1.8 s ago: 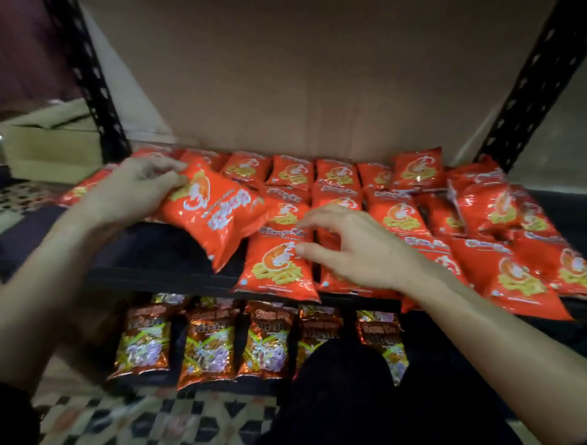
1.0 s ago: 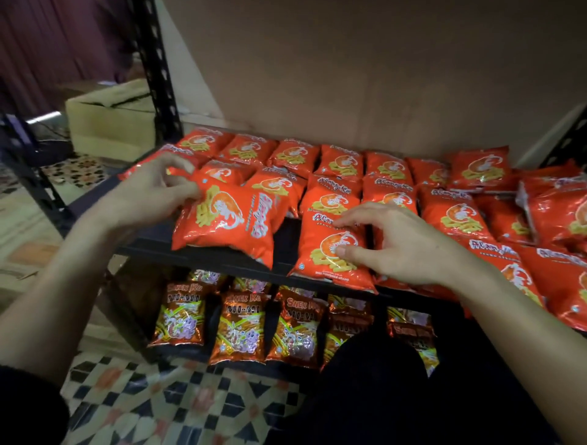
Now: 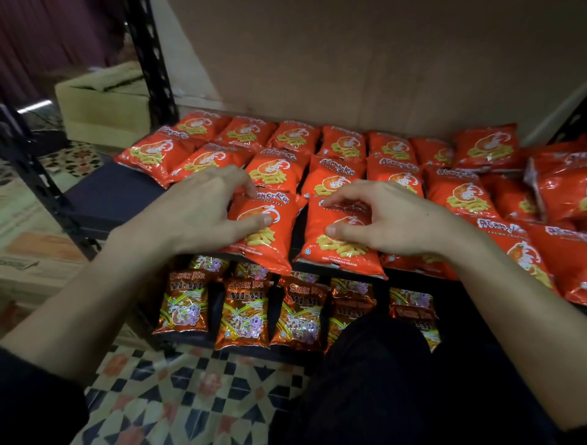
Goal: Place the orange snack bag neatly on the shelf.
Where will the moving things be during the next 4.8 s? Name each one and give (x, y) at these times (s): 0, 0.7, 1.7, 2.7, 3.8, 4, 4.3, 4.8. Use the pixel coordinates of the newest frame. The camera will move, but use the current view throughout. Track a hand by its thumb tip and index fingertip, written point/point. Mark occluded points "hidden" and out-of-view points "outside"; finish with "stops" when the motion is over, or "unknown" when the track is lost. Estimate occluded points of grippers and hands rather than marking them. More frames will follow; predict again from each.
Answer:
orange prawn cracker bag: (487, 148) (487, 148) (487, 148) hidden hidden hidden hidden (189, 176)
orange prawn cracker bag: (561, 186) (561, 186) (561, 186) (584, 180) (537, 152) (471, 153) (442, 153) (445, 156)
left hand: (272, 219)/(257, 194) (279, 206)/(271, 186) (313, 197)/(301, 179) unknown
right hand: (325, 228)/(321, 200) (325, 227)/(318, 201) (364, 208)/(359, 194) (575, 183)/outside (532, 148)/(551, 175) (469, 150)/(487, 154) (417, 137)/(444, 111) (245, 170)/(254, 163)

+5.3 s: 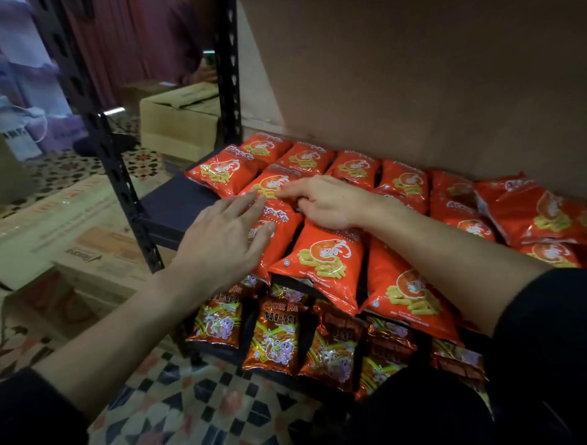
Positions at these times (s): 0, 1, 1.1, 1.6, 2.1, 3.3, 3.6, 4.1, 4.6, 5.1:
orange prawn cracker bag: (268, 234) (279, 231) (281, 231) (260, 237) stops
orange prawn cracker bag: (532, 211) (532, 211) (532, 211) (532, 211) (532, 207) (444, 163) (300, 147) (193, 213) (189, 209) (193, 196)
left hand: (273, 222)/(262, 194) (282, 215)/(269, 185) (284, 214)/(269, 182) (307, 215)/(294, 188) (420, 206)/(402, 187) (416, 139)/(398, 151) (279, 131)/(279, 133) (189, 170)/(179, 166) (192, 169)/(188, 174) (200, 163)/(204, 170)
right hand: (302, 201)/(277, 192) (328, 251)/(326, 215) (326, 251)/(323, 214) (361, 236)/(358, 207) (521, 219)/(537, 203) (428, 213)/(447, 166) (377, 197)/(377, 176) (257, 186)/(261, 171) (225, 182)/(225, 175) (235, 167)/(231, 156)

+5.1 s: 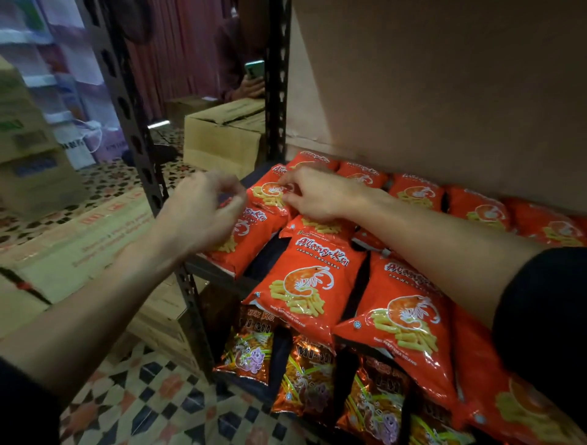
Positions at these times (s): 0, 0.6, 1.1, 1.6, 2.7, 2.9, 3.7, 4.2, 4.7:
orange prawn cracker bag: (240, 237) (246, 242) (252, 248) stops
left hand: (247, 191)/(249, 197) (273, 219)/(263, 209) (297, 197)/(294, 177) (348, 253)/(341, 240) (435, 314)/(412, 278) (443, 324)/(413, 281) outside/(542, 325) (586, 387)/(529, 317) outside
right hand: (282, 193)/(277, 180) (328, 203)/(332, 200) (335, 227)/(339, 207) (394, 230)/(397, 220) (493, 351)/(476, 305) (481, 357)/(468, 306) outside outside outside

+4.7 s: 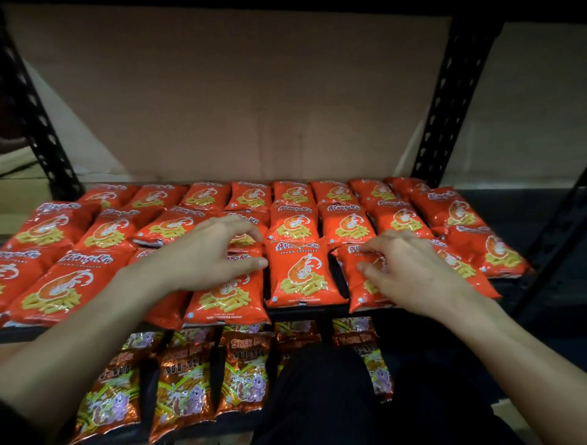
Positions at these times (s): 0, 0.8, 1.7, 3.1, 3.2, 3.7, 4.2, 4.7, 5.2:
left hand: (268, 261)/(267, 240) (365, 266)/(358, 240) (393, 285)/(379, 244) (317, 267)/(311, 245) (319, 276)/(309, 252) (293, 265)/(288, 245) (247, 274)/(239, 254) (253, 270)/(247, 250) (401, 292)/(393, 286)
right hand: (356, 261)/(358, 242) (423, 258)/(427, 249) (464, 243)/(471, 237) (377, 267)/(374, 242) (379, 264)/(376, 239) (361, 261)/(363, 235) (349, 261)/(357, 236) (360, 258)/(368, 233) (475, 305)/(476, 279)

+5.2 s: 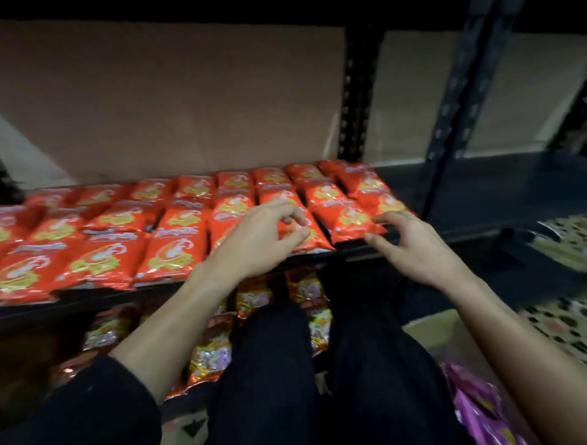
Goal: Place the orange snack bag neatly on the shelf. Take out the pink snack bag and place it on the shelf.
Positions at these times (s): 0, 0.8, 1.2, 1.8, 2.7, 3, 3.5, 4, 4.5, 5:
open cardboard box of pink snacks: (463, 381) (524, 421) (517, 398) (542, 366) outside outside outside outside outside outside
left hand: (309, 231)/(306, 229) (457, 345)/(450, 330) (434, 337)/(430, 331) (449, 308)/(442, 311) outside outside outside outside outside outside
right hand: (366, 238)/(370, 222) outside outside outside outside unknown

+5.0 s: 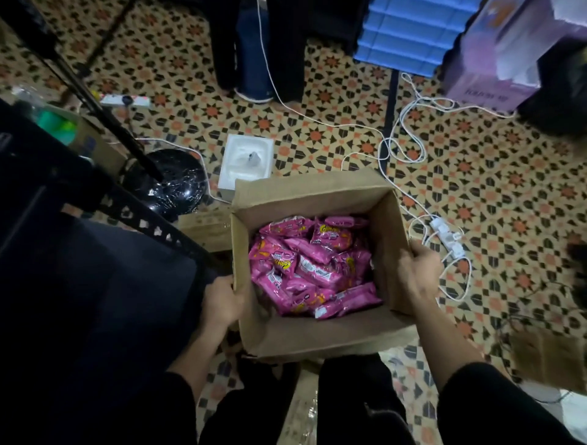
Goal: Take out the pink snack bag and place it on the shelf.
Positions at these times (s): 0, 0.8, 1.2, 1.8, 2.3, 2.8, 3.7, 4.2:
open cardboard box of pink snacks: (321, 266) (318, 250) (309, 252) (307, 257) (310, 265) (315, 291) (317, 299) (317, 299)
left hand: (245, 287)/(246, 288) (265, 258)/(266, 261) (265, 256)/(261, 257) (262, 263)/(258, 262) (276, 289)/(272, 281) (273, 293)/(270, 280) (284, 288)/(282, 284) (288, 284)/(293, 277)
right hand: (410, 254)/(400, 249) (370, 241)/(365, 237) (349, 246)/(350, 244) (338, 250)/(354, 238) (299, 294)/(319, 303) (304, 326)/(314, 326) (304, 288)/(304, 276) (310, 295)/(315, 289)

